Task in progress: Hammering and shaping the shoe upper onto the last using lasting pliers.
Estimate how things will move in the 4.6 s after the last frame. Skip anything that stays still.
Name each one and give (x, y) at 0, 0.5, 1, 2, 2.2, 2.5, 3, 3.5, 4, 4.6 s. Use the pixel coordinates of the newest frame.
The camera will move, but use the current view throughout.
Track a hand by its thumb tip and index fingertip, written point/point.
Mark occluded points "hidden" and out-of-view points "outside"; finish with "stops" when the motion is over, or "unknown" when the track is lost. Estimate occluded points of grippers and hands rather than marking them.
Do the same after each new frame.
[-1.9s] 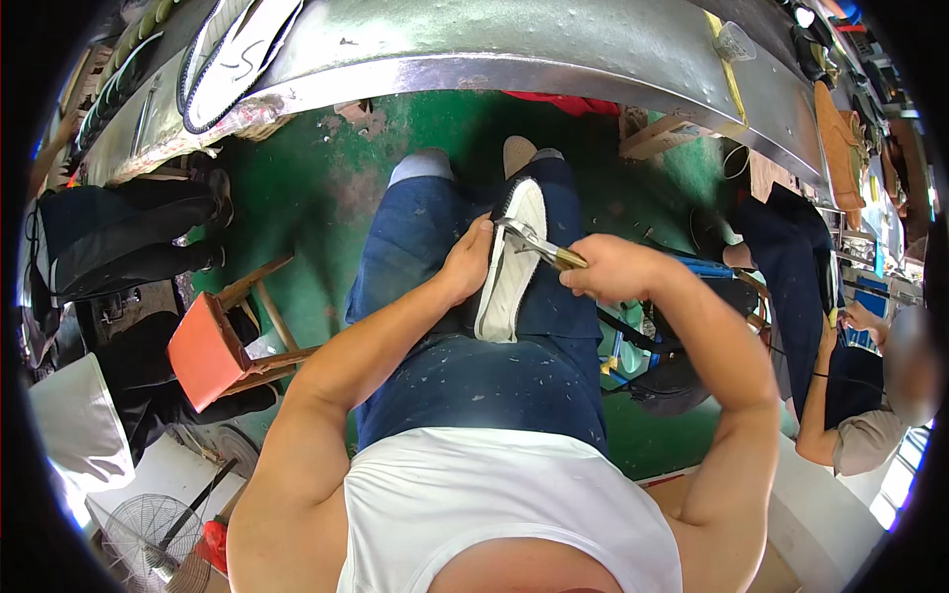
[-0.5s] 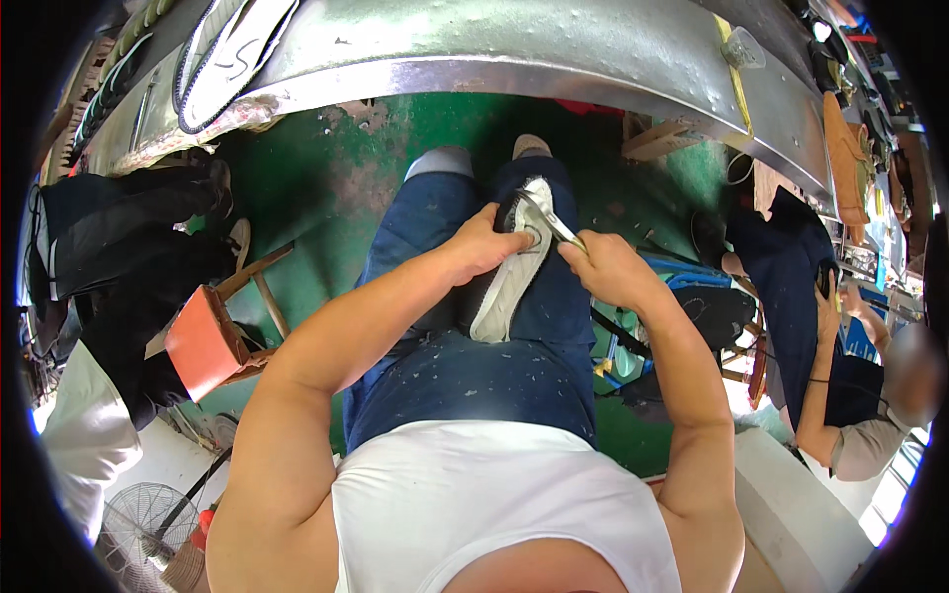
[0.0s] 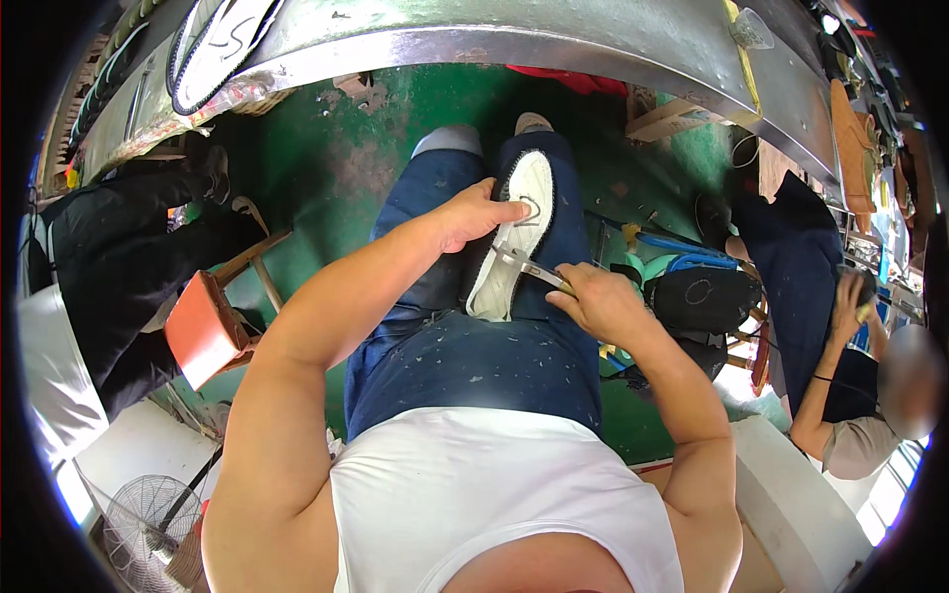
metal lasting pliers: (531, 268) (535, 308) (561, 306) (658, 18) (654, 24) (653, 40) (652, 45) (635, 14) (603, 169) (505, 234)
black shoe on a last: (509, 237) (515, 239) (516, 235) outside outside outside stops
black shoe on a last: hidden hidden hidden outside outside outside outside outside (412, 239) (457, 242)
left hand: (527, 207)/(512, 193) (522, 242)/(499, 185) (503, 282)/(474, 209) outside outside unknown
right hand: (554, 300)/(563, 274) (551, 334)/(567, 324) (575, 329)/(589, 347) (673, 53)/(697, 31) (666, 54)/(688, 31) (670, 67)/(694, 37) (665, 67)/(689, 38) (655, 41)/(679, 23) (587, 210)/(587, 195) (503, 273)/(494, 260)

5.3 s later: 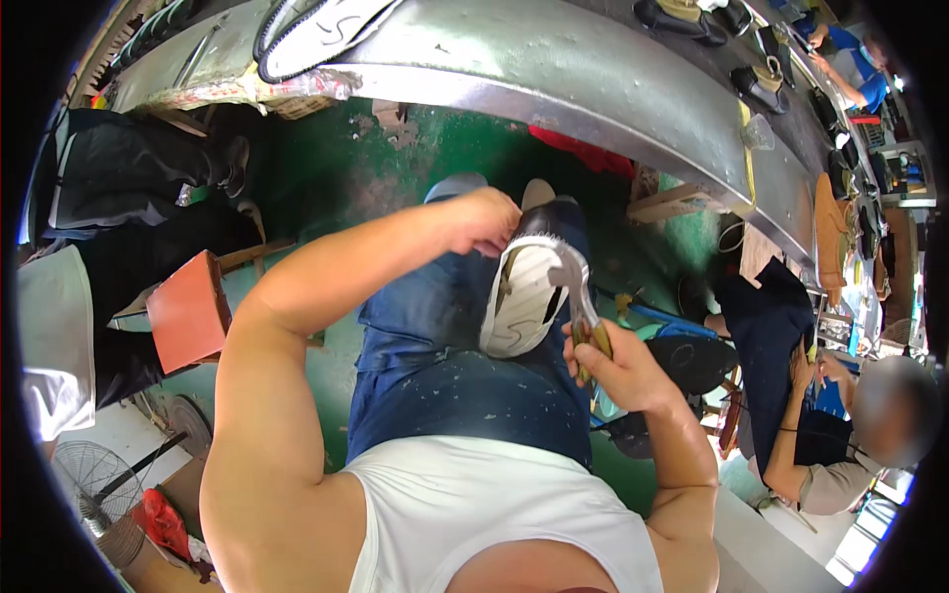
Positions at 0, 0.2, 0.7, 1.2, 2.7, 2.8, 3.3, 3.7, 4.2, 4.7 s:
metal lasting pliers: (580, 304) (568, 315) (579, 276) (547, 264) (579, 282) (588, 282) (541, 319) (559, 290) (587, 262) (595, 289)
black shoe on a last: (526, 289) (515, 291) (524, 281) (513, 282) (529, 293) (532, 291) (531, 294) (535, 282) (534, 282) (543, 266)
left hand: (523, 222)/(527, 230) (509, 192)/(503, 198) (539, 237)/(551, 201) (521, 230)/(526, 202) (507, 288)/(523, 259) (506, 310)/(522, 262) (505, 298)/(504, 270) (502, 271)/(503, 253) (527, 296)/(546, 264) (498, 312)/(507, 240)
right hand: (577, 349)/(567, 338) (568, 364)/(558, 350) (577, 313)/(569, 312) (549, 297)/(556, 282) (556, 317)/(565, 298) (570, 322)/(579, 308) (566, 348)/(575, 333) (574, 322)/(585, 302) (584, 310)/(589, 310) (591, 312)/(579, 319)

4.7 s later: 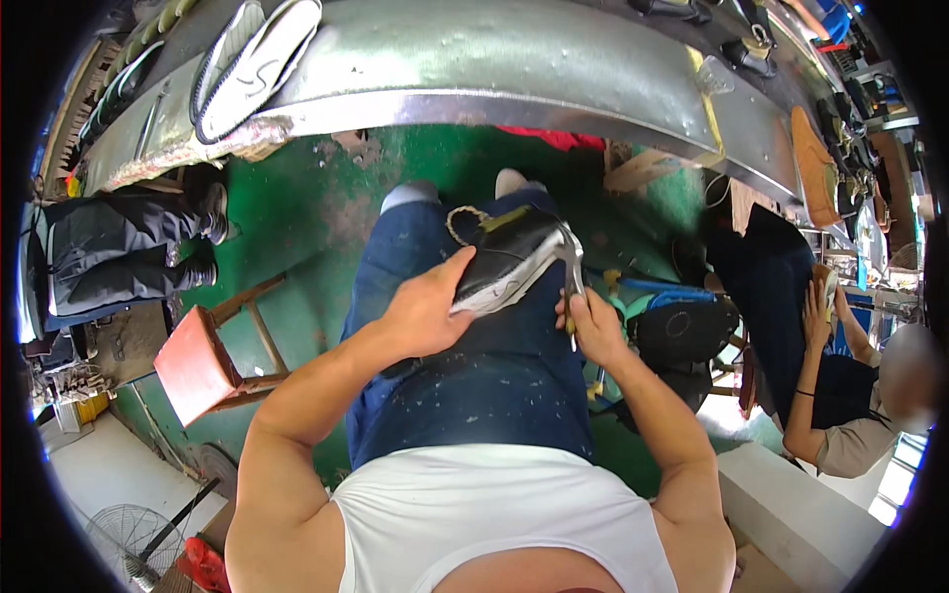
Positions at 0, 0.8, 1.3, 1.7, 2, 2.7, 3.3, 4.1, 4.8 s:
metal lasting pliers: (572, 271) (531, 290) (517, 290) (526, 282) (545, 292) (546, 285) (507, 333) (559, 272) (625, 70)
black shoe on a last: (509, 259) (503, 286) (497, 282) (504, 280) (501, 284) (499, 282) (498, 284) (486, 273) outside
left hand: (471, 314)/(466, 241) (477, 257)/(494, 255) (493, 258)/(487, 240) (500, 269)/(497, 227) (499, 271)/(511, 240) (506, 276)/(492, 243) (503, 278)/(501, 254) (469, 305)/(463, 251) outside
right hand: (571, 296)/(563, 304) (553, 321)/(555, 290) (519, 320)/(526, 317) (520, 304)/(523, 319) (548, 309)/(536, 319) (552, 317)/(565, 325) (525, 359)/(536, 344) (562, 303)/(572, 293) (638, 95)/(658, 76)

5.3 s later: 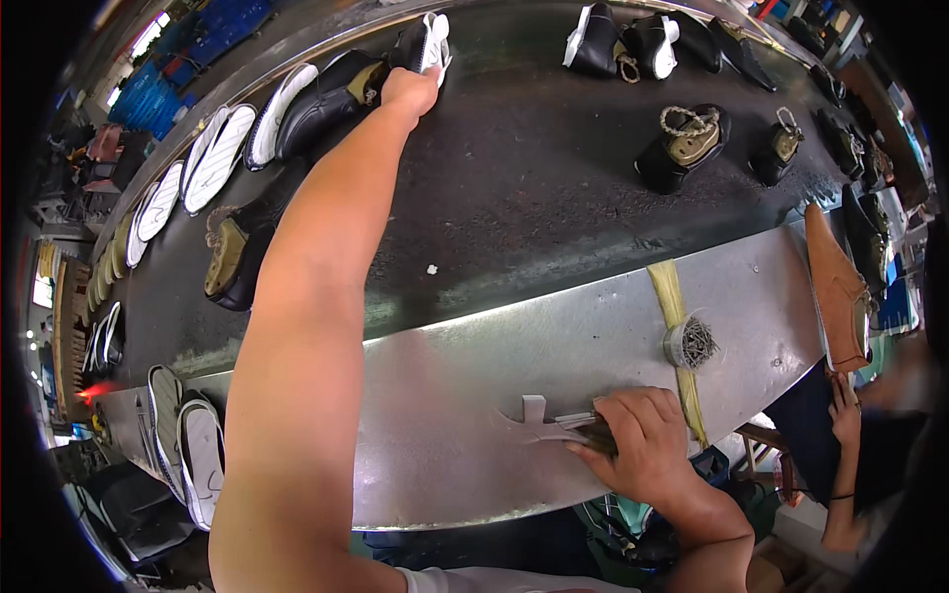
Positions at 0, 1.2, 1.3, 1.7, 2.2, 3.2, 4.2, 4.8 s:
metal lasting pliers: (560, 427) (568, 531) (561, 555) outside (466, 566) (505, 535) (487, 582) (499, 568)
black shoe on a last: (424, 47) (478, 563) (473, 558) (447, 591) (443, 580) (472, 549) (485, 555) (478, 534)
left hand: (433, 68)/(401, 76) (516, 558)/(499, 516) (490, 555)/(479, 515) (434, 592)/(421, 556) (420, 569)/(413, 548) (446, 552)/(454, 534) (475, 589)/(460, 542) (436, 539)/(451, 523)
right hand: (580, 445)/(601, 404) (562, 553)/(563, 532) (553, 583)/(550, 564) outside (477, 584)/(478, 571) (484, 568)/(511, 545) outside/(523, 583) (517, 587)/(515, 567)

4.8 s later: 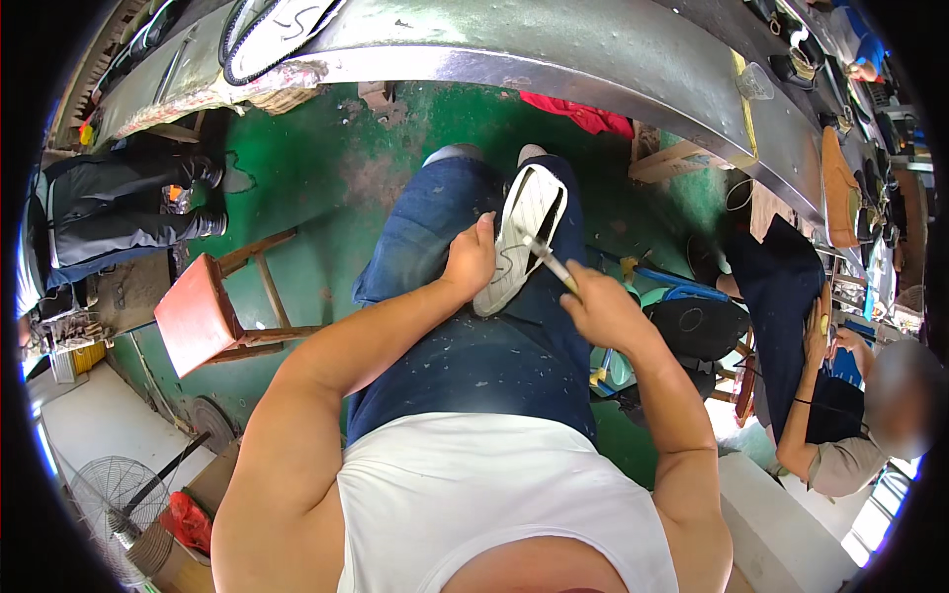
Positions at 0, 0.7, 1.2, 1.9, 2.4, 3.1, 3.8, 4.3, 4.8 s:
metal lasting pliers: (549, 261) (571, 217) (537, 213) (523, 246) (587, 268) (568, 267) (532, 251) (563, 252) (549, 199)
black shoe on a last: (517, 240) (515, 237) (513, 241) (511, 243) (512, 209) (525, 243) (514, 244) (522, 246) (521, 250)
left hand: (485, 213)/(493, 218) (510, 233)/(517, 198) (512, 256)/(522, 218) (496, 265)/(484, 224) (478, 232)/(472, 157) (508, 188)/(526, 206) (509, 212)/(499, 201) (532, 217)/(516, 202) (537, 225)/(506, 205)
right hand: (561, 295)/(564, 268) (567, 247)/(572, 245) (546, 238)/(562, 239) (533, 270)/(546, 269) (566, 301)/(566, 282) (579, 304)/(578, 280) (529, 281)/(537, 288) (578, 283)/(563, 284) (566, 222)/(580, 237)

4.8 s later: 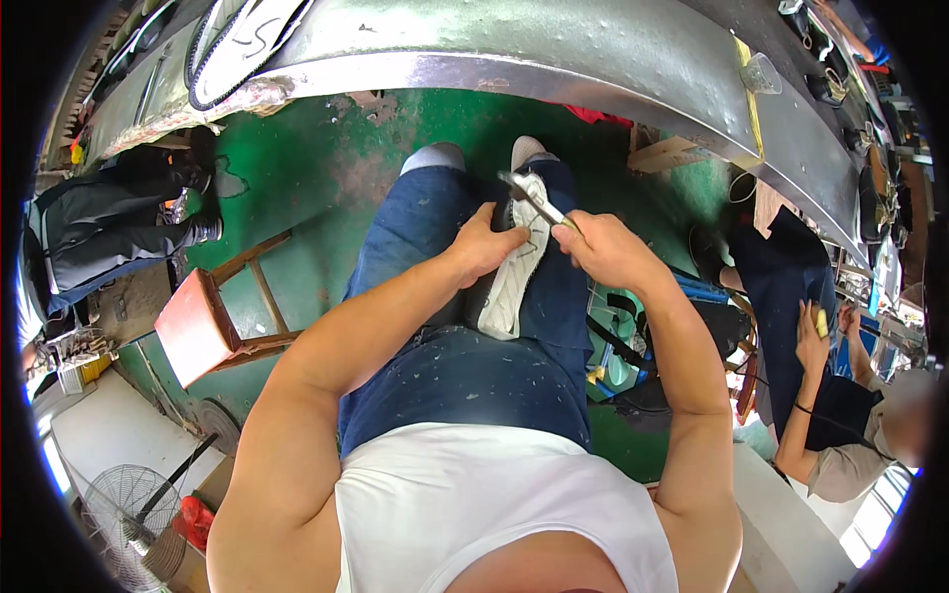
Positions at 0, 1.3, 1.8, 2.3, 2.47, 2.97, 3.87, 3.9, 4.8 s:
metal lasting pliers: (540, 205) (534, 330) (536, 281) (661, 312) (603, 278) (557, 242) (566, 252) (571, 252) (567, 179)
black shoe on a last: (513, 255) (517, 249) (512, 255) (504, 220) (512, 154) outside outside outside hidden
black shoe with white insole marked S: (249, 44) (249, 44) (249, 44) (249, 44) (249, 44) (249, 44) (302, 50) (323, 62) (483, 262)
left hand: (528, 230)/(497, 208) (509, 268)/(477, 208) (505, 321)/(476, 231) (442, 192)/(471, 195) (360, 126)/(429, 108) outside outside outside (479, 218)/(493, 171)
right hand: (557, 229)/(573, 243) (551, 355)/(565, 347) (555, 309)/(559, 310) (662, 309)/(633, 317) (605, 291)/(578, 309) (562, 265)/(546, 278) (558, 283)/(551, 279) (559, 287)/(554, 277) (550, 228)/(545, 217)

